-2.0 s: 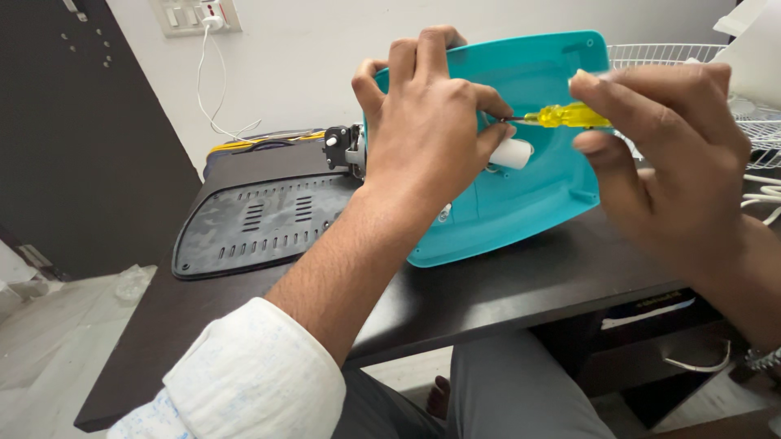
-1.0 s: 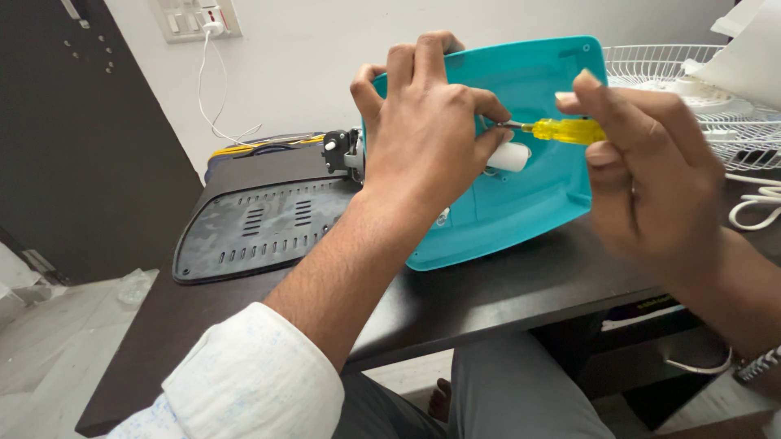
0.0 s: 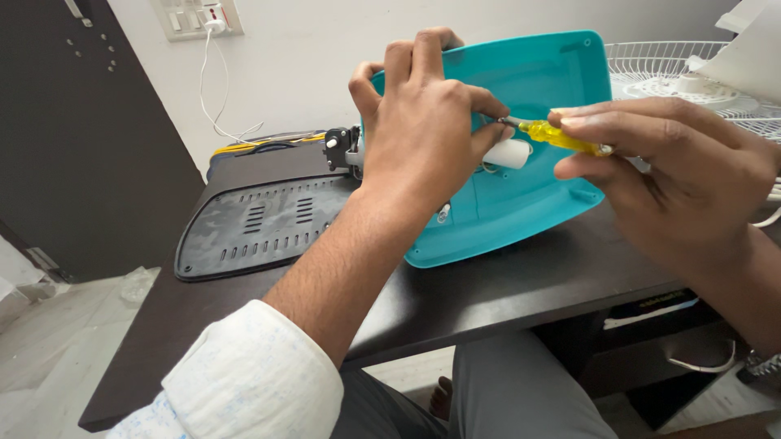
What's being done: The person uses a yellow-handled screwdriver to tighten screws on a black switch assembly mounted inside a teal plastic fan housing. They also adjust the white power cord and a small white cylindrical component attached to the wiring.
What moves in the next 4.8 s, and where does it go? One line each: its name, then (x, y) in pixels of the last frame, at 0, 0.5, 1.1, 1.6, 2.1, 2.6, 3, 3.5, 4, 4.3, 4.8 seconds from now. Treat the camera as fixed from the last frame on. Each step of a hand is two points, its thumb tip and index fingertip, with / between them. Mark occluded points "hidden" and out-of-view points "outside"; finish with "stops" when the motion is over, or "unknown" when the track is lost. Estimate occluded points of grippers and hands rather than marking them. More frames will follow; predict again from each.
yellow-handled screwdriver: (556, 135) (560, 121) (561, 115) (542, 123) (558, 115) (559, 116) (553, 118) (571, 102) (566, 103) (528, 125) (561, 122)
right hand: (560, 157)/(585, 121) (588, 131)/(576, 85) (589, 118)/(580, 83) (549, 142)/(560, 106) (564, 124)/(573, 84) (569, 123)/(586, 96) (584, 120)/(578, 98) (577, 104)/(599, 61) (569, 113)/(586, 75) (528, 153)/(538, 121) (555, 131)/(568, 89)

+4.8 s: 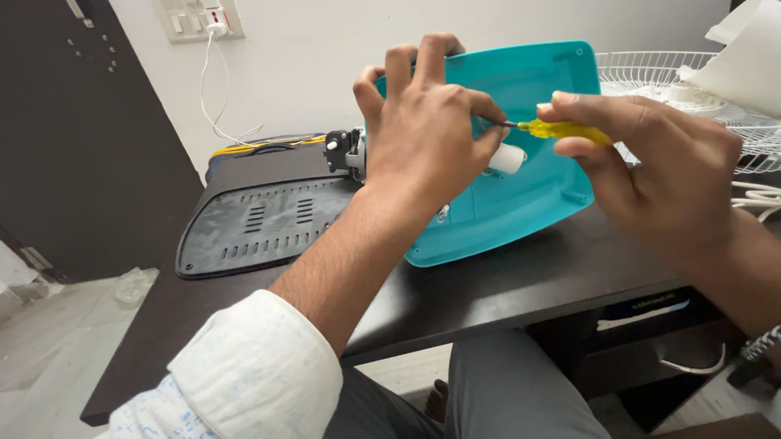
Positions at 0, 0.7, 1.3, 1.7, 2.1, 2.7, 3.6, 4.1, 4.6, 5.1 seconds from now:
yellow-handled screwdriver: (556, 130) (547, 127) (557, 129) (544, 126) (538, 134) (558, 116) (556, 130) (545, 147) (550, 148) (571, 120)
right hand: (552, 139)/(564, 99) (540, 132)/(558, 96) (568, 129)/(578, 104) (539, 129)/(571, 105) (560, 130)/(563, 118) (552, 123)/(573, 83) (568, 133)/(571, 101) (540, 159)/(570, 143) (519, 168)/(572, 132) (530, 136)/(552, 110)

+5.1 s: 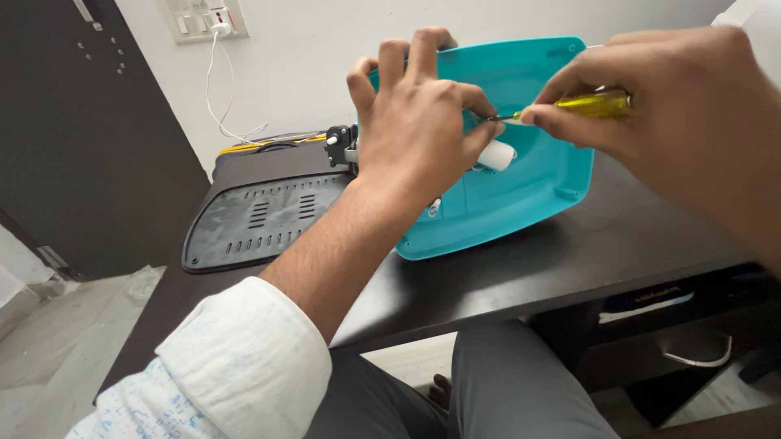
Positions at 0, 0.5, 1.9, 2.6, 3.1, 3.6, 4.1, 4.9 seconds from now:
yellow-handled screwdriver: (569, 109) (550, 115) (549, 155) (551, 129) (561, 110) (561, 104) (547, 102) (546, 113)
right hand: (528, 124)/(551, 99) (531, 141)/(532, 117) (549, 182)/(560, 143) (546, 155)/(555, 115) (552, 131)/(571, 87) (586, 98)/(579, 39) (543, 116)/(568, 74) (562, 119)/(555, 71)

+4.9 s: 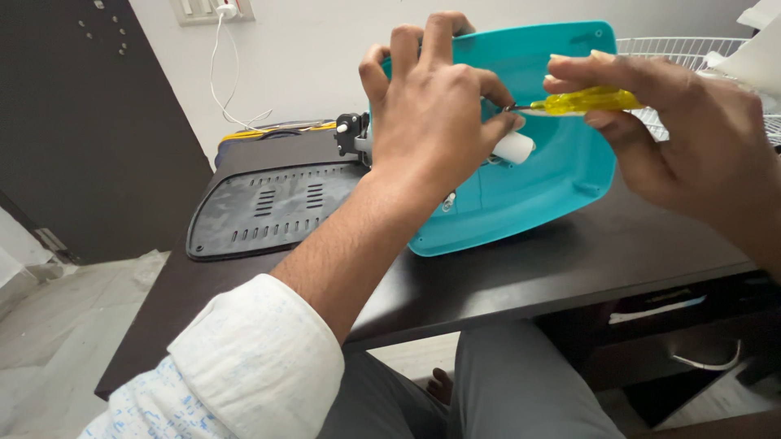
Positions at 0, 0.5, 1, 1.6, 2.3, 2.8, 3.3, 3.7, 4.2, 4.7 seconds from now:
yellow-handled screwdriver: (574, 104) (580, 93) (565, 112) (558, 101) (553, 112) (549, 117) (622, 58) (606, 135) (590, 207) (566, 221)
black vented base plate: (284, 207) (284, 207) (284, 207) (284, 207) (284, 207) (284, 207) (284, 207) (284, 207) (301, 203) (276, 217)
left hand: (515, 127)/(500, 104) (520, 119)/(507, 101) (513, 118)/(504, 100) (510, 121)/(503, 99) (511, 122)/(504, 104) (506, 123)/(501, 103) (513, 128)/(506, 105) (413, 62)/(389, 3) (263, 211)/(211, 192) (198, 229)/(201, 235)
right hand: (589, 111)/(588, 58) (610, 84)/(602, 44) (570, 113)/(570, 95) (543, 126)/(581, 83) (575, 116)/(572, 89) (543, 135)/(563, 103) (620, 98)/(636, 76) (688, 90)/(693, 90) (546, 209)/(567, 199) (534, 237)/(548, 228)

